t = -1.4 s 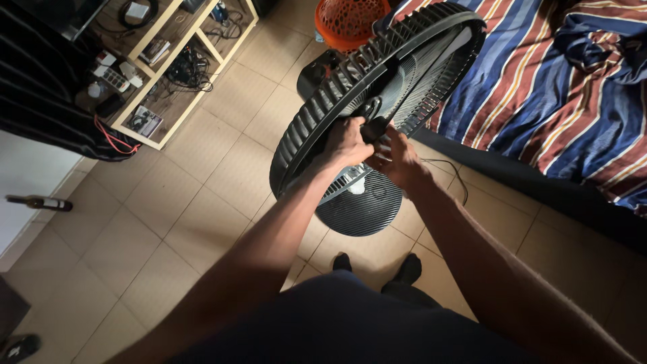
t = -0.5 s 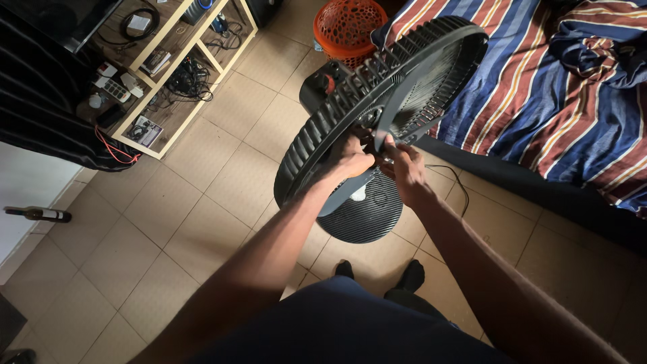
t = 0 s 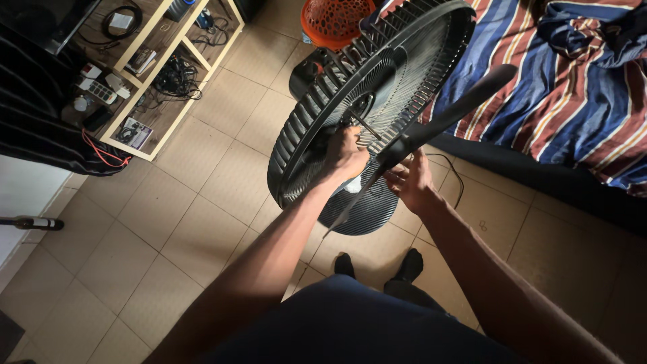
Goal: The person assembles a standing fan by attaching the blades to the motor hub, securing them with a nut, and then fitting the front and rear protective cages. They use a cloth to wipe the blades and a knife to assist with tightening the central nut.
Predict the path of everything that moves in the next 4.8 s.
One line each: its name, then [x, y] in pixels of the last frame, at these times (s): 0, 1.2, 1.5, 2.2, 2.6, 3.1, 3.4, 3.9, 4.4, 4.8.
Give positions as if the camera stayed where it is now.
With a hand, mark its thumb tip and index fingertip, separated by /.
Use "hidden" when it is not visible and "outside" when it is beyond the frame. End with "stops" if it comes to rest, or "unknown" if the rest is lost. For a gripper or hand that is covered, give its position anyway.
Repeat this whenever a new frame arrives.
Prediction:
dark three-blade fan propeller: [394, 153] [393, 152] [388, 146] [379, 145] [382, 142] [380, 136] [373, 124] [373, 121] [373, 125] [374, 130]
left hand: [362, 146]/[361, 130] [364, 120]/[370, 127] [366, 121]/[370, 125] [359, 125]/[367, 126] [370, 129]/[365, 120] [370, 126]/[364, 129] [364, 127]/[361, 128] [371, 135]/[360, 129] [374, 128]/[366, 131] [382, 137]/[366, 129]
right hand: [415, 142]/[391, 158] [412, 143]/[392, 160] [407, 135]/[389, 151] [401, 134]/[384, 148] [402, 135]/[383, 148] [400, 127]/[388, 146] [390, 119]/[377, 134] [389, 115]/[372, 128] [383, 129]/[370, 140] [380, 136]/[378, 141]

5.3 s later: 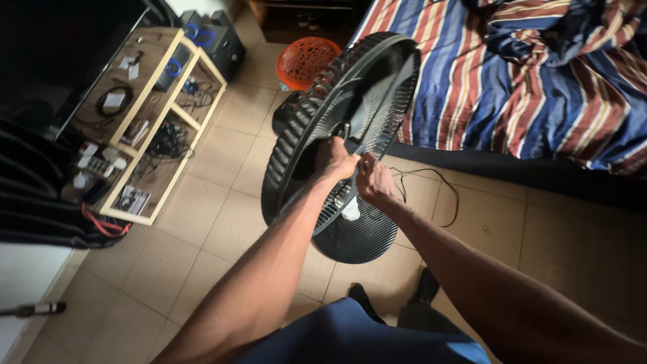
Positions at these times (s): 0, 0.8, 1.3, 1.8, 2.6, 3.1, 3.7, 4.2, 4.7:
small black blade nut: hidden hidden hidden hidden outside hidden hidden [511, 239] [360, 164]
left hand: [358, 156]/[343, 147] [604, 235]/[579, 199] outside outside outside outside outside [544, 276]/[511, 264] [359, 167]/[347, 145]
right hand: [361, 166]/[362, 165] [593, 239]/[583, 240] outside outside outside outside outside [518, 223]/[505, 244] [357, 169]/[358, 163]

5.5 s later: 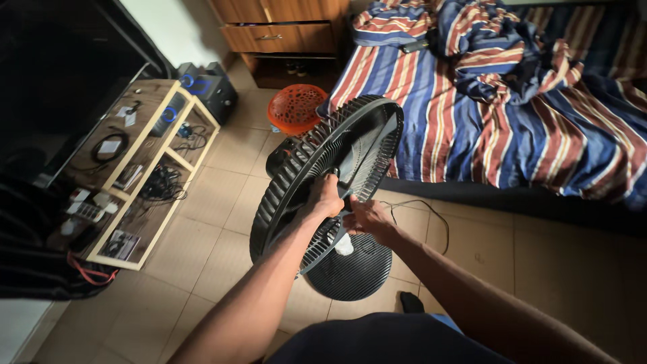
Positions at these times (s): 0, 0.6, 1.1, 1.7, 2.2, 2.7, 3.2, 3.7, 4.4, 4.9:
left hand: [337, 201]/[334, 186] [343, 199]/[335, 179] [345, 198]/[334, 178] [348, 192]/[334, 180] [343, 187]/[335, 184] [349, 203]/[335, 180] [346, 184]/[335, 185] [340, 184]/[335, 184] [349, 189]/[336, 183] [349, 189]/[340, 187]
right hand: [352, 196]/[347, 214] [354, 195]/[357, 208] [353, 197]/[350, 211] [354, 199]/[350, 213] [354, 201]/[354, 197] [357, 204]/[367, 199] [372, 196]/[361, 203] [396, 191]/[380, 189] [352, 200]/[341, 212] [366, 191]/[346, 214]

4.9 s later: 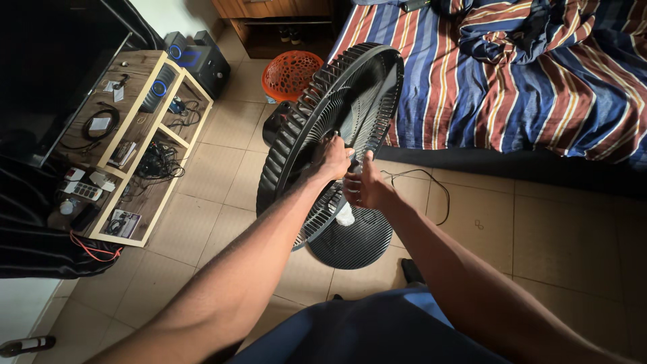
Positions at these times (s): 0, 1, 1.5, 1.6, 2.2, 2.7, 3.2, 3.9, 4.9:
dark three-blade fan propeller: [352, 164] [353, 162] [354, 163] [359, 170] [396, 155] hidden hidden hidden hidden
left hand: [353, 151]/[343, 150] [355, 153]/[347, 154] [349, 158]/[344, 155] [351, 157]/[344, 153] [572, 190]/[513, 139] outside outside outside outside
right hand: [370, 154]/[350, 178] [357, 155]/[354, 172] [359, 161]/[365, 161] [366, 181]/[369, 189] [518, 218]/[521, 221] outside outside outside outside

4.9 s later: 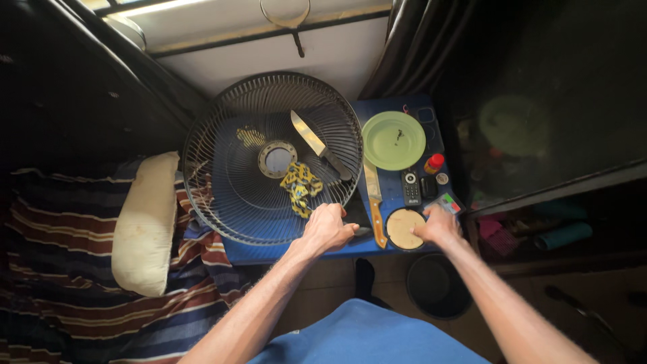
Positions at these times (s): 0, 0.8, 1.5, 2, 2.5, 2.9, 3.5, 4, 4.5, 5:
yellow patterned cloth: [300, 186] [300, 189] [394, 234] [424, 260] [399, 251] [410, 296] [432, 248] [416, 216] [351, 207] [351, 207]
black-handled knife: [318, 145] [318, 145] [318, 145] [312, 145] [352, 169] [382, 228] [370, 199] [362, 224] stops
round grille center cap: [405, 229] [405, 229] [405, 229] [405, 229] [405, 229] [405, 229] [405, 229] [405, 229] [405, 229] [414, 243]
left hand: [356, 228]/[339, 215] [297, 173]/[287, 161] [346, 174]/[331, 166] [337, 152]/[326, 163] [375, 197]/[365, 205] [404, 259]/[384, 260] [367, 200]/[374, 213] [373, 219]/[360, 206] [313, 237]/[313, 212] [300, 233]/[306, 212]
right hand: [408, 231]/[428, 213] [415, 233]/[447, 235] [403, 234]/[399, 227] [425, 247]/[425, 257] [381, 246]/[392, 240] [391, 310]/[400, 298] [416, 222]/[422, 237] [412, 188]/[411, 203] [411, 220]/[430, 220] [415, 243]/[421, 246]

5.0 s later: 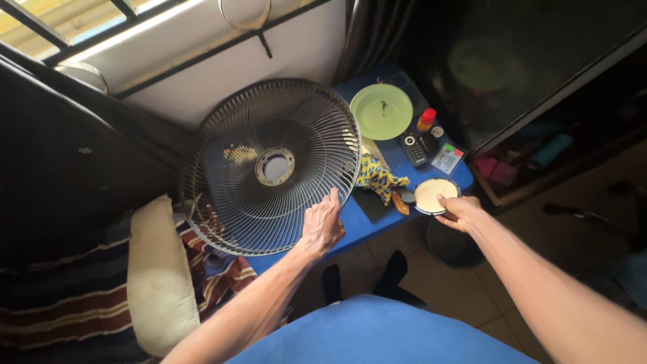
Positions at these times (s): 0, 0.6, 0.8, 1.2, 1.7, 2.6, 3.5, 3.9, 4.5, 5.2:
round black front fan grille: [273, 167] [238, 163] [228, 154] [190, 173] [177, 196] [162, 197] [160, 195] [156, 190] [157, 200] [152, 194]
round grille center cap: [436, 196] [327, 196] [238, 221] [30, 317] outside outside outside [66, 281] [124, 254] [116, 255]
left hand: [335, 221]/[333, 199] [280, 193]/[279, 165] [223, 183]/[215, 149] [84, 177]/[72, 120] [69, 214]/[62, 164] [22, 216]/[23, 177] [20, 214]/[27, 175] [19, 207]/[18, 182] [3, 205]/[12, 175] outside/[1, 195]
right hand: [437, 196]/[442, 197] [386, 162]/[369, 153] [349, 160]/[339, 137] [304, 142]/[260, 155] [271, 156]/[222, 183] [213, 260]/[198, 188] [202, 158]/[154, 196] [238, 158]/[190, 196] [250, 154]/[207, 184] [216, 237]/[221, 171]

